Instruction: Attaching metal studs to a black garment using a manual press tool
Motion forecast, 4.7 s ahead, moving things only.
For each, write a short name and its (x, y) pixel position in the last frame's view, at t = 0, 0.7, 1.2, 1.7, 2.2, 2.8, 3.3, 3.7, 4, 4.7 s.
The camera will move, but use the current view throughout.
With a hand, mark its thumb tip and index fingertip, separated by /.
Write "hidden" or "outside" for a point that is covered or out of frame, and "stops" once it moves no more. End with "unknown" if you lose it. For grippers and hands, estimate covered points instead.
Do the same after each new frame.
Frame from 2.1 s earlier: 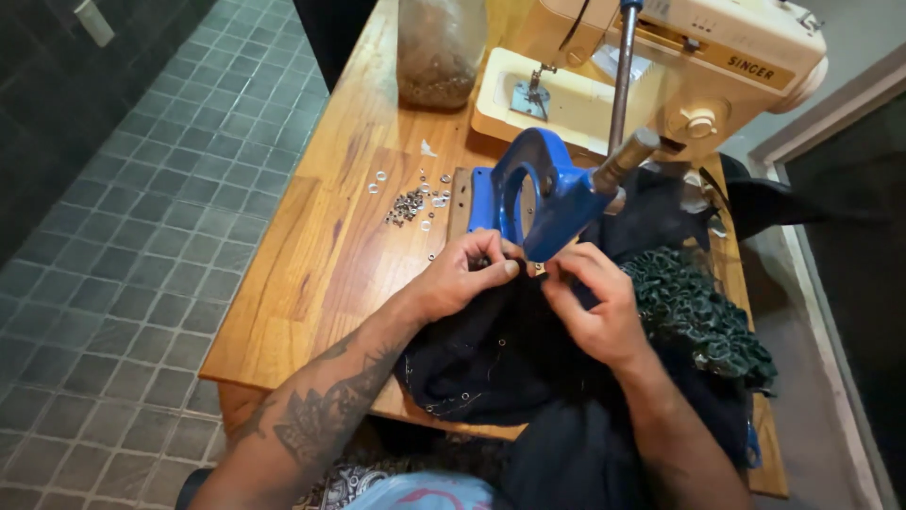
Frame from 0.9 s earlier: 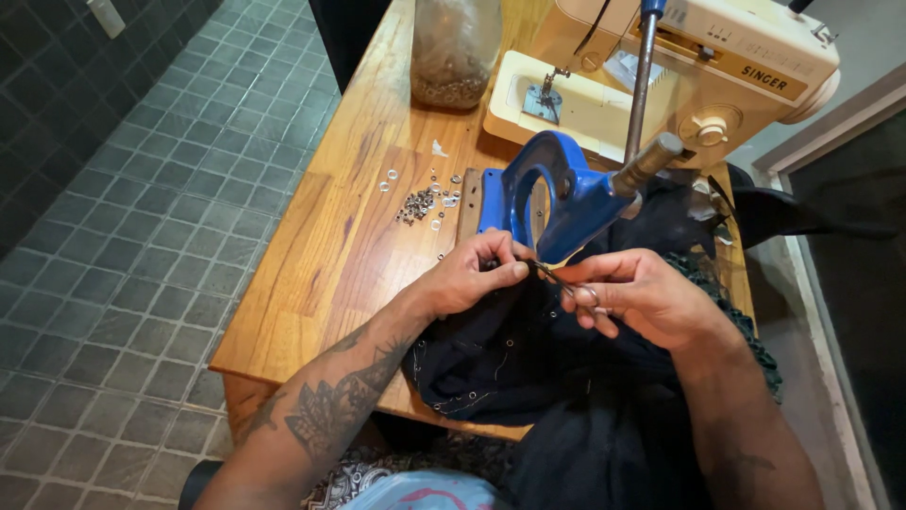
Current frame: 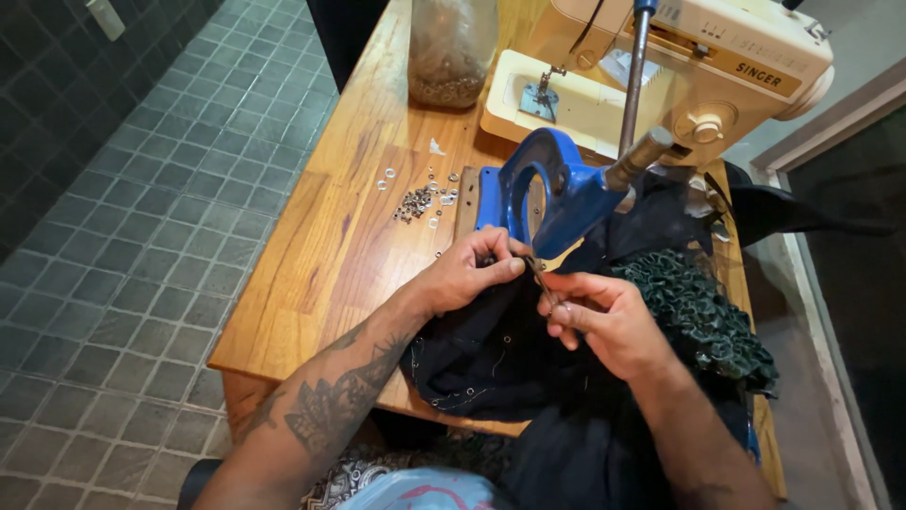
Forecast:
small metal scissors: (551, 295) (570, 290) (568, 273) (558, 271) (537, 269) hidden hidden hidden hidden hidden
right hand: (555, 314)/(545, 281) (580, 287)/(558, 270) (585, 279)/(557, 263) (575, 295)/(551, 273) (560, 303)/(544, 278) (579, 248)/(574, 226) (549, 251)/(543, 244) (528, 268)/(534, 260) (532, 268)/(538, 265) (544, 260)/(543, 265)

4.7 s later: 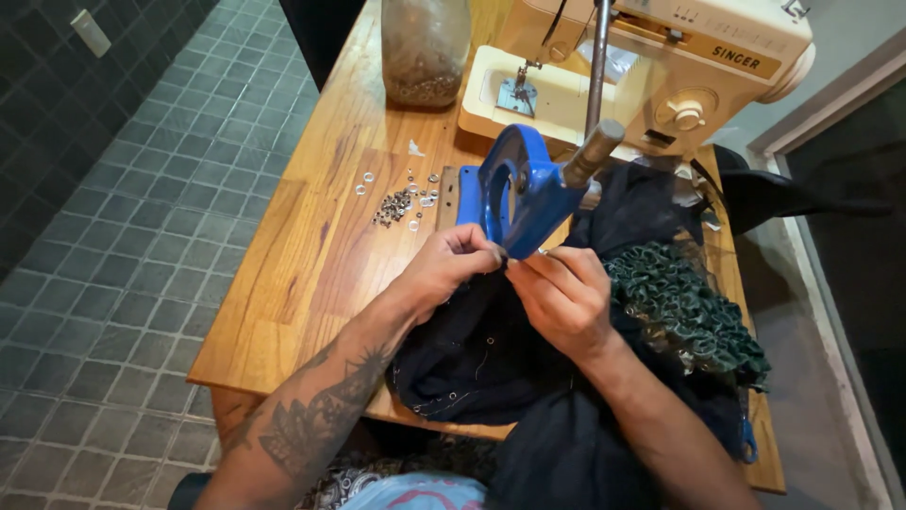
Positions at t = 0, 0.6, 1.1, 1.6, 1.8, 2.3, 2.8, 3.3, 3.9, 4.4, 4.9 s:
black garment: (535, 371) (535, 370) (536, 372) (538, 376) (539, 377) (541, 383) (544, 394) stops
press lever with blue grip: (599, 51) (599, 51) (599, 51) (599, 51) (599, 51) (680, 90) (756, 258) (753, 263) (762, 264) (781, 272) (849, 401)
left hand: (503, 261)/(496, 259) (504, 262)/(511, 245) (499, 264)/(502, 254) (508, 276)/(504, 253) (506, 276)/(505, 265) (505, 281)/(506, 268) (505, 290)/(504, 271) (498, 275)/(486, 269) (518, 285)/(500, 274) (509, 296)/(503, 275) (500, 298)/(499, 268)
right hand: (515, 264)/(514, 269) (508, 265)/(510, 263) (511, 267)/(515, 270) (574, 220)/(561, 224) (625, 92)/(592, 68) outside outside outside outside outside outside/(784, 439)

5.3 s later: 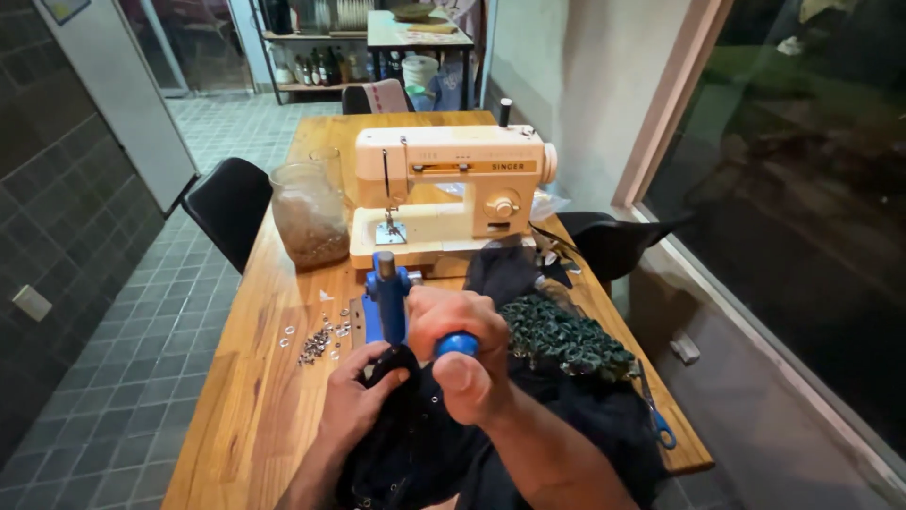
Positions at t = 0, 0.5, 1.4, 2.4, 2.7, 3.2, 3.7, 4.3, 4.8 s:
black garment: (453, 446) (438, 462) (464, 435) (471, 426) (475, 426) (484, 439) (476, 443) (471, 439) (456, 432)
press lever with blue grip: (436, 312) (439, 317) (395, 196) stops
left hand: (402, 373)/(395, 352) (403, 374)/(395, 354) (407, 376)/(394, 353) (392, 354)/(390, 347) (396, 352)/(393, 347) (401, 401)/(398, 397) (370, 420)/(367, 423) (354, 417)/(355, 418) (352, 408)/(353, 410)
right hand: (446, 363)/(422, 358) (444, 369)/(422, 359) (394, 206)/(392, 186) (397, 358)/(394, 350) (403, 355)/(407, 345) (407, 401)/(406, 388) (410, 410)/(413, 398) (409, 399)/(401, 383) (411, 379)/(395, 358)

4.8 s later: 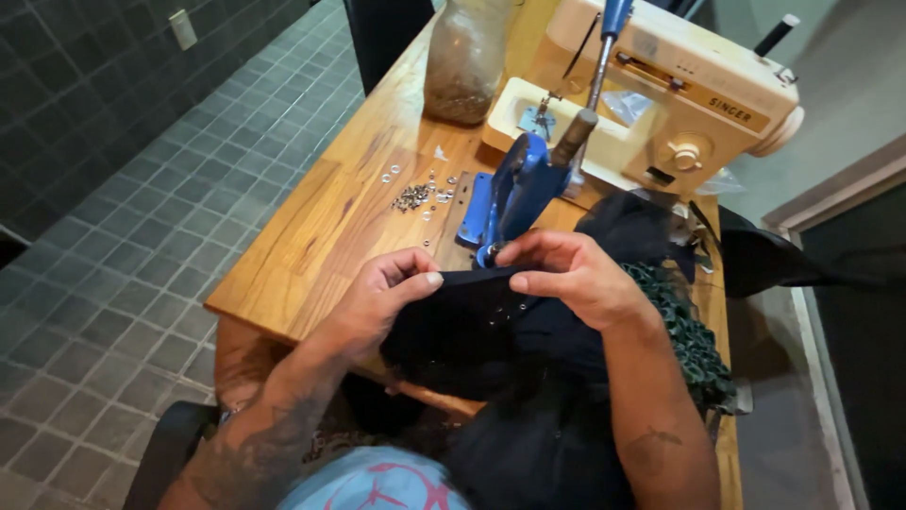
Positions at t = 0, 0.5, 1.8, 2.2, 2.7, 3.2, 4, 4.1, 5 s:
black garment: (531, 366) (527, 364) (521, 378) (510, 371) (506, 364) (515, 368) (519, 373) (520, 376) (520, 389)
left hand: (442, 283)/(440, 286) (441, 285)/(438, 285) (453, 308)/(453, 295) (435, 299)/(434, 287) (431, 302)/(433, 294) (431, 291)/(431, 284) (427, 230)/(425, 228) (406, 197)/(405, 194) (403, 182)/(403, 174)
right hand: (510, 288)/(504, 258) (512, 284)/(507, 273) (474, 333)/(467, 297) (448, 313)/(449, 297) (460, 292)/(445, 288) (441, 300)/(441, 288) (438, 308)/(436, 298) (428, 319)/(426, 306) (420, 335)/(416, 324)

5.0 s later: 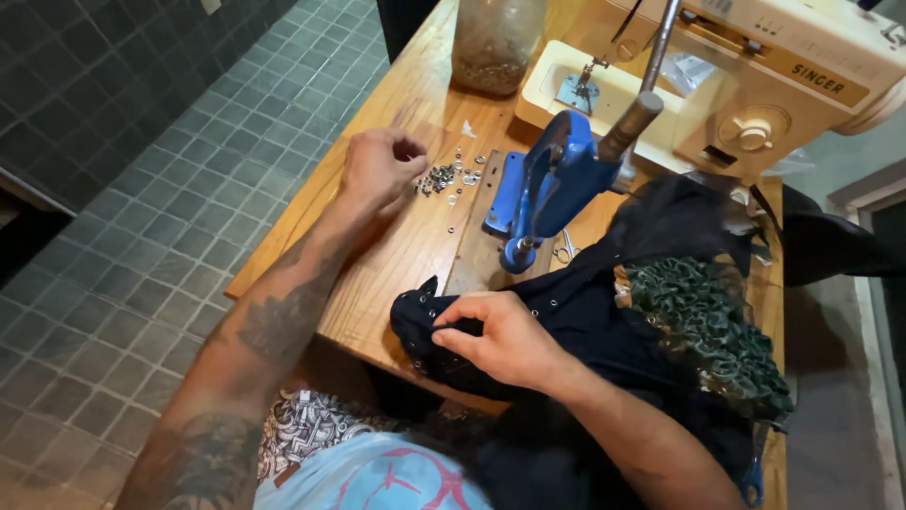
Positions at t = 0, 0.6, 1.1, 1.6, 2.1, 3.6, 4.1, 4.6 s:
black garment: (545, 399) (551, 407) (548, 407) (554, 393) (538, 383) (541, 358) stops
left hand: (424, 164)/(425, 156) (528, 249)/(532, 232) (530, 248)/(535, 231) (497, 241)/(499, 233) (481, 311)/(472, 292) (522, 248)/(498, 249) (519, 251)/(493, 255) (516, 244)/(492, 245)
right hand: (439, 336)/(435, 324) (434, 342)/(432, 334) (436, 342)/(436, 335) (460, 325)/(458, 314) (484, 304)/(478, 293) (543, 250)/(553, 256) (539, 252)/(550, 259) (535, 254)/(543, 258)

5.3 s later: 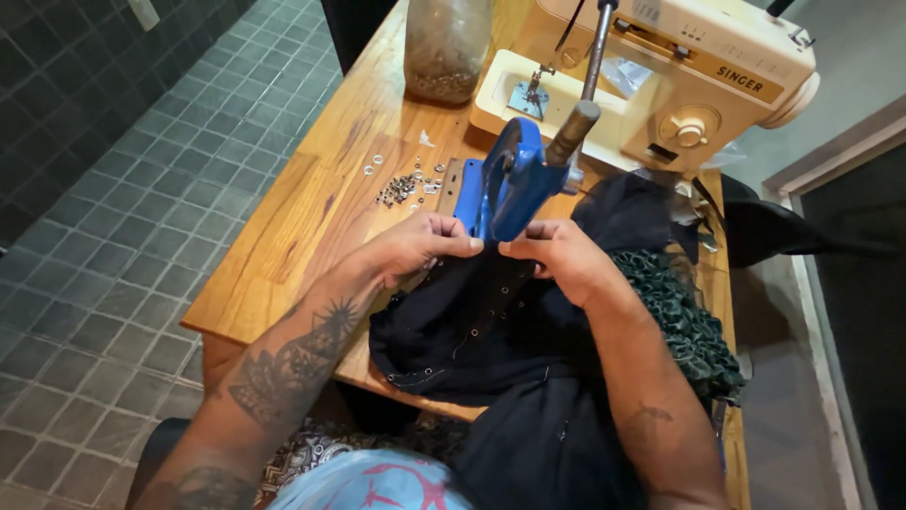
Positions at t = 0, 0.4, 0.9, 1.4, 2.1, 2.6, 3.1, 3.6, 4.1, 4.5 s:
small metal scissors: hidden hidden hidden hidden hidden (560, 205) (555, 232) (529, 283) (519, 289) (521, 270)
right hand: (499, 249)/(510, 251) (499, 248)/(508, 251) (501, 254)/(504, 257) (506, 263)/(512, 264) (533, 228)/(536, 234) (550, 202)/(550, 205) (549, 214)/(552, 225) (539, 287)/(540, 275) (523, 306)/(518, 272) (529, 277)/(513, 261)

